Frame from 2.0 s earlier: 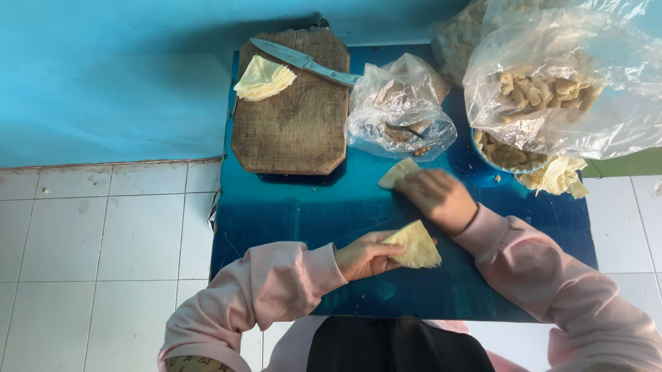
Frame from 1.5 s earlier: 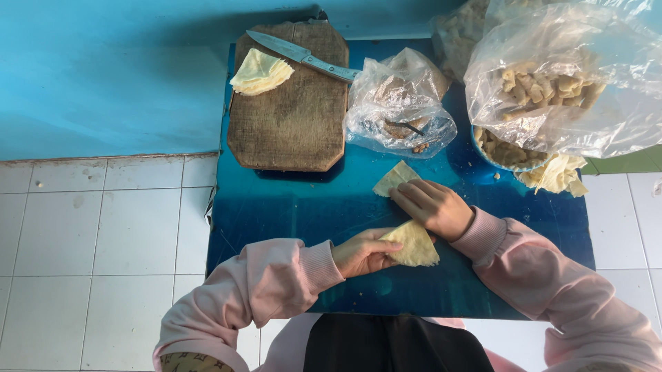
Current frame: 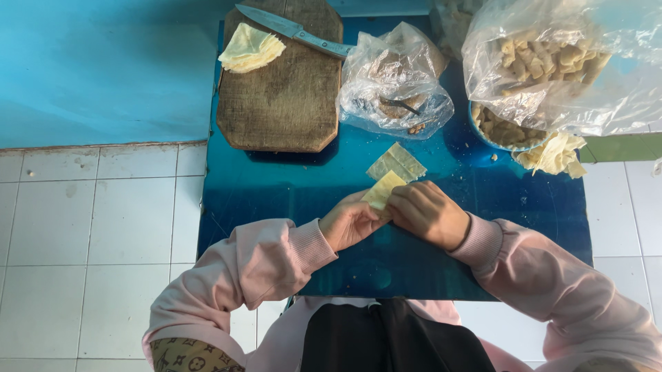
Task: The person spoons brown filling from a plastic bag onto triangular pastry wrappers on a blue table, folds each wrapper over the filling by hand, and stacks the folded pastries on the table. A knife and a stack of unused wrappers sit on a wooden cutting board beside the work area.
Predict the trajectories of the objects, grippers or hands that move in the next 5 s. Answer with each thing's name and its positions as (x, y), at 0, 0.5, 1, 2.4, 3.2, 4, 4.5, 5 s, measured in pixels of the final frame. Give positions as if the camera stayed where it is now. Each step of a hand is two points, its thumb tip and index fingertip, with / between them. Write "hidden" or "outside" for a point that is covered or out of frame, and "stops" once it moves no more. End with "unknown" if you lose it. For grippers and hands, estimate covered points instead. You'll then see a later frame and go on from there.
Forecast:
small stack of yellow triangular wrappers: (384, 193) (381, 197) (384, 194) (402, 216) (406, 241) (379, 177) (383, 182) (385, 181)
thin triangular pastry wrapper: hidden (385, 185) (388, 184) (425, 131) (400, 166) stops
left hand: (374, 209)/(391, 193) (368, 193)/(390, 191) (371, 191)/(387, 187) (391, 219)/(415, 199) (396, 242)/(428, 233) (361, 174)/(383, 165) (370, 195)/(389, 178) (376, 192)/(388, 184)
right hand: (391, 210)/(391, 197) (394, 201)/(394, 190) (397, 194)/(396, 184) (423, 140)/(424, 132) (402, 198)/(384, 179) (430, 162)/(426, 153) (397, 201)/(393, 192) (393, 210)/(393, 185)

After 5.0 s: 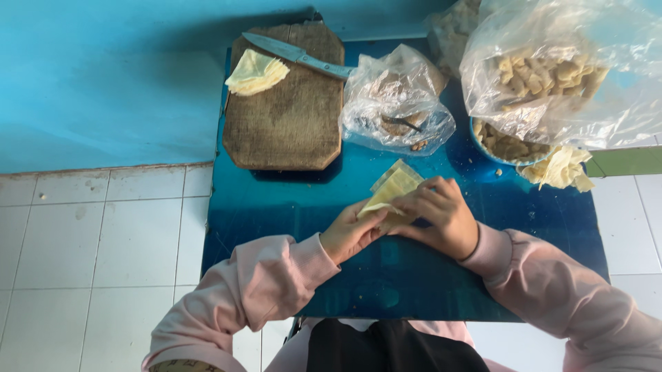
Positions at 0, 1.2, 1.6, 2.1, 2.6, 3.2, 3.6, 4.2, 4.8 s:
small stack of yellow triangular wrappers: (390, 200) (406, 252) (407, 251) (380, 202) (373, 193) (390, 210) (387, 212) (388, 213) (393, 215)
thin triangular pastry wrapper: (387, 195) (399, 192) stops
left hand: (381, 211)/(393, 203) (399, 251)/(426, 242) (400, 250)/(427, 241) (338, 178)/(391, 184) (343, 178)/(377, 180) (376, 226)/(397, 208) (380, 226)/(394, 214) (386, 225)/(398, 210) (388, 231)/(397, 219)
right hand: (399, 229)/(398, 204) (414, 219)/(395, 204) (413, 223)/(394, 208) (402, 238)/(402, 216) (401, 242)/(397, 208) (412, 225)/(397, 212) (400, 231)/(399, 212) (404, 226)/(405, 215) (398, 240)/(397, 214)

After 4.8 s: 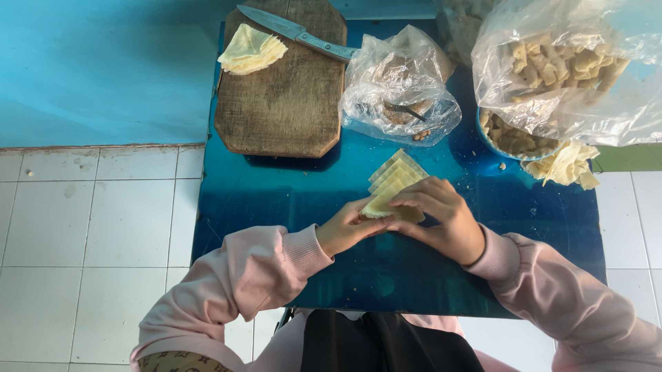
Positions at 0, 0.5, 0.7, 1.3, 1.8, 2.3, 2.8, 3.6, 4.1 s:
small stack of yellow triangular wrappers: (390, 205) (391, 212) (392, 214) (404, 224) (410, 259) (411, 276) (410, 282) (389, 202) (386, 205)
thin triangular pastry wrapper: (388, 198) (390, 201) (392, 199) (440, 175) (396, 195) (397, 194) (395, 197) hidden hidden
left hand: (385, 221)/(394, 209) (385, 222)/(397, 207) (382, 205)/(396, 204) (398, 224)/(411, 219) (401, 256)/(427, 247) (399, 272)/(427, 268) (401, 275)/(432, 275) (366, 192)/(392, 196) (387, 224)/(398, 205)
right hand: (395, 231)/(394, 205) (405, 208)/(404, 198) (405, 204)/(405, 193) (455, 165)/(449, 158) (407, 213)/(394, 198) (405, 227)/(388, 201) (387, 231)/(383, 204) (395, 233)/(392, 218) (399, 222)/(402, 210)

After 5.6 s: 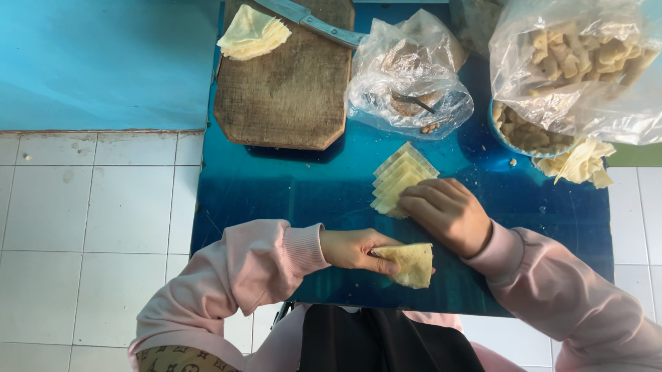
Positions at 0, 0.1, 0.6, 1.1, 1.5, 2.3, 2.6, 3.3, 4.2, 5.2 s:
small stack of yellow triangular wrappers: (409, 265) (410, 265) (410, 269) (409, 268) (409, 267) (396, 203) (398, 205) (395, 204) (392, 205) (400, 212)
left hand: (395, 276)/(419, 267) (395, 276)/(419, 265) (393, 278)/(419, 270) (392, 277)/(416, 269) (393, 276)/(417, 266) (372, 193)/(402, 198) (379, 208)/(405, 203) (382, 215)/(400, 203) (390, 224)/(406, 204) (387, 214)/(401, 205)
right hand: (412, 215)/(404, 200) (411, 224)/(399, 206) (409, 237)/(397, 217) (406, 240)/(395, 218) (404, 237)/(395, 219) (405, 228)/(404, 211) (408, 223)/(402, 209) (403, 221)/(404, 204) (405, 214)/(402, 201) (414, 202)/(406, 190)

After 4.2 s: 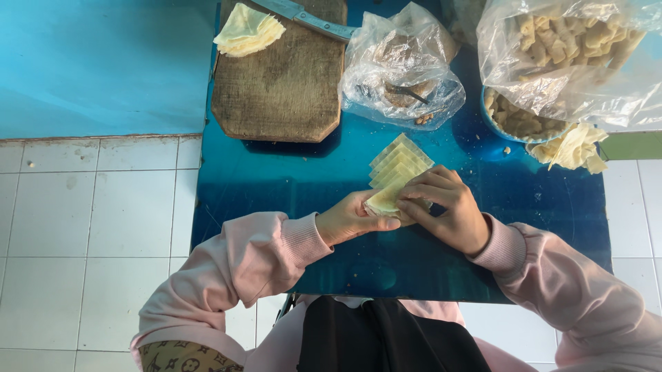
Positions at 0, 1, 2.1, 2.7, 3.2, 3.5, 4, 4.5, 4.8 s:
small stack of yellow triangular wrappers: (391, 202) (399, 208) (407, 280) (409, 275) (408, 274) (408, 274) (399, 206) stops
left hand: (390, 220)/(405, 200) (387, 210)/(400, 201) (389, 286)/(421, 279) (391, 281)/(424, 273) (391, 280)/(423, 272) (391, 283)/(424, 272) (374, 189)/(406, 191) (381, 215)/(405, 200) (390, 220)/(406, 203)
right hand: (404, 210)/(401, 197) (412, 197)/(404, 186) (407, 236)/(395, 213) (402, 215)/(401, 203) (392, 223)/(390, 207) (388, 237)/(388, 213) (448, 183)/(446, 175) (409, 219)/(398, 208) (406, 211)/(406, 199)

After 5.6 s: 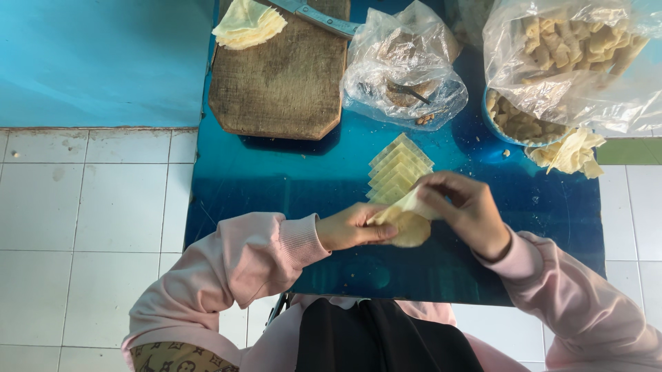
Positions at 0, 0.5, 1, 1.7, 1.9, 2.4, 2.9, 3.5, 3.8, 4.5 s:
small stack of yellow triangular wrappers: (404, 225) (404, 277) (400, 286) (350, 160) (284, 86) (279, 87) (274, 90) stops
thin triangular pastry wrapper: (407, 206) (390, 212) (388, 220) (383, 220) (380, 221) (379, 223) (395, 226) stops
left hand: (393, 230)/(406, 222) (385, 283)/(412, 276) (384, 287)/(411, 284) (339, 164)/(350, 148) (293, 85)/(288, 66) (300, 94)/(296, 75) (384, 250)/(383, 230) (385, 261)/(378, 241) stops
right hand: (423, 194)/(418, 187) (414, 215)/(408, 205) (401, 246)/(385, 229) (397, 250)/(381, 233) (395, 251)/(380, 232) (394, 247)/(372, 229) (496, 163)/(517, 136) (493, 162)/(502, 143) (495, 162)/(496, 144) (504, 159)/(514, 144)

